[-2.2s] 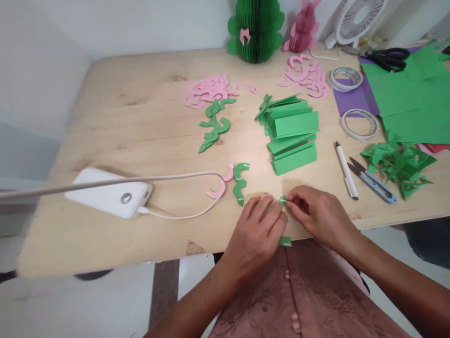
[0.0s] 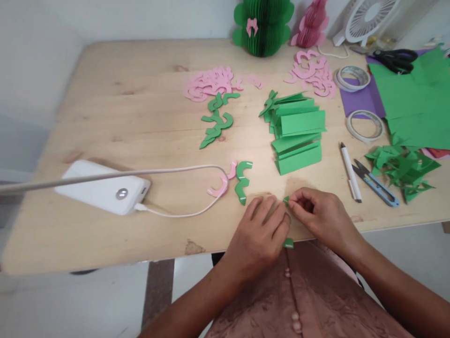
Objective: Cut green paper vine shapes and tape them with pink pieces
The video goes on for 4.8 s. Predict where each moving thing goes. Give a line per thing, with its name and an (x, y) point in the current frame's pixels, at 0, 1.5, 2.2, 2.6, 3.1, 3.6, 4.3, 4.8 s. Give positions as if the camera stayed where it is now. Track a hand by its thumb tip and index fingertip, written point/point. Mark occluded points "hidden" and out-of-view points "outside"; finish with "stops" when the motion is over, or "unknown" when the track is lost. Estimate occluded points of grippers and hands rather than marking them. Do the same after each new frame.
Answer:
right hand: (291, 203)/(293, 210) (291, 204)/(293, 210) (291, 204)/(293, 210) (291, 204)/(292, 209) (292, 204)/(293, 210) (292, 201)/(293, 210) (302, 215)/(291, 211) (302, 215)/(289, 209)

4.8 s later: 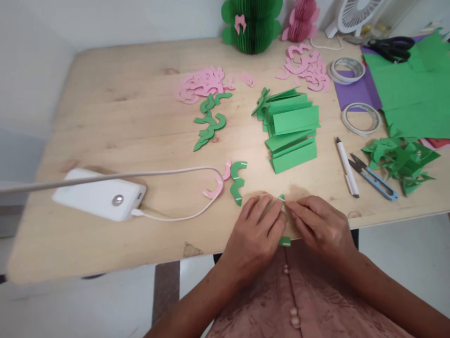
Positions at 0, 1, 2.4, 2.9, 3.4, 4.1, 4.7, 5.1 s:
left hand: (281, 226)/(285, 217) (281, 225)/(285, 218) (281, 226)/(284, 217) (280, 226)/(284, 217) (279, 226)/(283, 220) (278, 230)/(285, 224) (278, 241)/(282, 230) (280, 236)/(284, 222)
right hand: (298, 213)/(285, 207) (297, 213)/(287, 206) (296, 212)/(285, 204) (296, 212)/(286, 203) (296, 216)/(285, 203) (289, 214)/(280, 202) (287, 213)/(278, 200) (293, 214)/(283, 199)

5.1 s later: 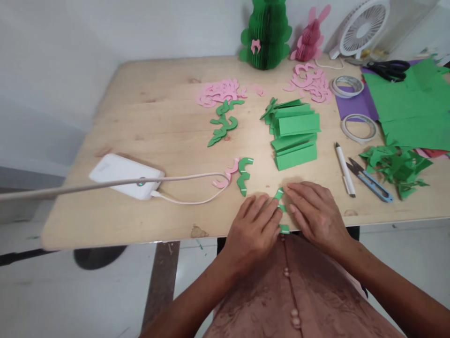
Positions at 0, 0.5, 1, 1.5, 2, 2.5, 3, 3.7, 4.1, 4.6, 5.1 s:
left hand: (279, 226)/(283, 214) (276, 230)/(282, 218) (277, 237)/(282, 220) (275, 236)/(282, 219) (274, 232)/(281, 218) (275, 231)/(284, 220) (277, 235)/(281, 218) (280, 236)/(282, 222) (279, 235)/(283, 223) (278, 237)/(281, 220) (261, 218)/(269, 208)
right hand: (292, 207)/(283, 192) (284, 204)/(279, 189) (282, 207)/(276, 191) (287, 206)/(280, 188) (285, 206)/(276, 191) (284, 210)/(274, 198) (288, 207)/(277, 193) (286, 207)/(276, 194) (286, 206)/(276, 193) (292, 203)/(283, 188) (296, 207)/(289, 194)

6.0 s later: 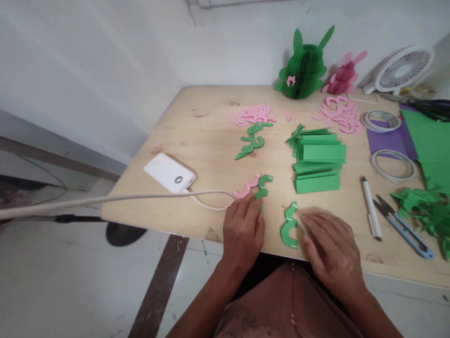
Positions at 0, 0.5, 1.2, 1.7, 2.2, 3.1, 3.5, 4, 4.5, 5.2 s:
green paper vine shape with tape strips: (263, 191) (264, 191) (266, 190) (277, 190) (301, 211) (292, 241) (302, 231) (313, 227) (320, 229) (316, 231)
left hand: (258, 214)/(265, 203) (263, 214)/(269, 205) (267, 209)/(274, 198) (271, 221)/(280, 202) (292, 262)/(301, 227) (279, 237)/(277, 214) (283, 233)/(279, 225) (279, 245)/(284, 232) (292, 248)/(299, 242) (285, 239)/(292, 235)
right hand: (307, 237)/(302, 221) (308, 236)/(303, 221) (308, 237)/(302, 220) (309, 235)/(304, 220) (311, 240)/(302, 225) (314, 256)/(315, 266) (315, 234)/(307, 229) (316, 227)/(320, 239) (323, 230)/(326, 241) (319, 233)/(325, 241)

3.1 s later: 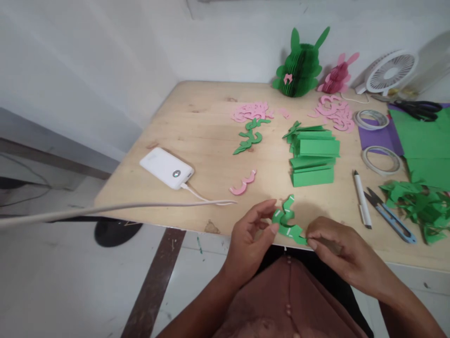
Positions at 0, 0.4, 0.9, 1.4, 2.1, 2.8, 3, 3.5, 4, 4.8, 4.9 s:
green paper vine shape with tape strips: (290, 230) (299, 220) (310, 216) (315, 218) (312, 221) (316, 208) (316, 202) (264, 189) (252, 186) stops
left hand: (278, 225)/(276, 204) (282, 222)/(277, 215) (278, 234)/(282, 222) (289, 237)/(296, 231) (282, 228)/(289, 225) (289, 233)/(292, 231) (288, 232)/(293, 231) (255, 229)/(263, 219) (254, 222)/(259, 209) (263, 223)/(271, 215) (273, 228)/(280, 221)
right hand: (310, 243)/(311, 253) (312, 221)/(304, 219) (312, 216)/(316, 227) (319, 218)/(321, 229) (315, 222)/(320, 230) (320, 206)/(327, 222) (318, 203)/(326, 219) (267, 191)/(275, 201) (256, 191)/(261, 200) (310, 208)/(302, 204) (309, 208)/(300, 205)

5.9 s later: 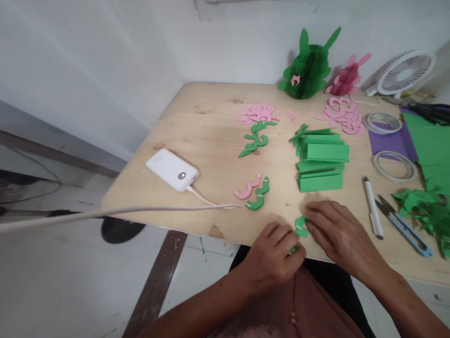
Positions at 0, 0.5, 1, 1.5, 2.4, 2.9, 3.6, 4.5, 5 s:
green paper vine shape with tape strips: (300, 231) (300, 232) (300, 240) (302, 218) (294, 215) stops
left hand: (300, 252)/(302, 252) (294, 248)/(299, 251) (278, 235)/(290, 244) (264, 227)/(276, 220) (254, 229)/(262, 221) (260, 227)/(266, 212) (255, 225)/(259, 212) (267, 227)/(271, 213) (268, 226)/(271, 213)
right hand: (311, 224)/(303, 216) (318, 229)/(308, 220) (301, 230)/(291, 228) (305, 211)/(304, 207) (296, 213)/(295, 206) stops

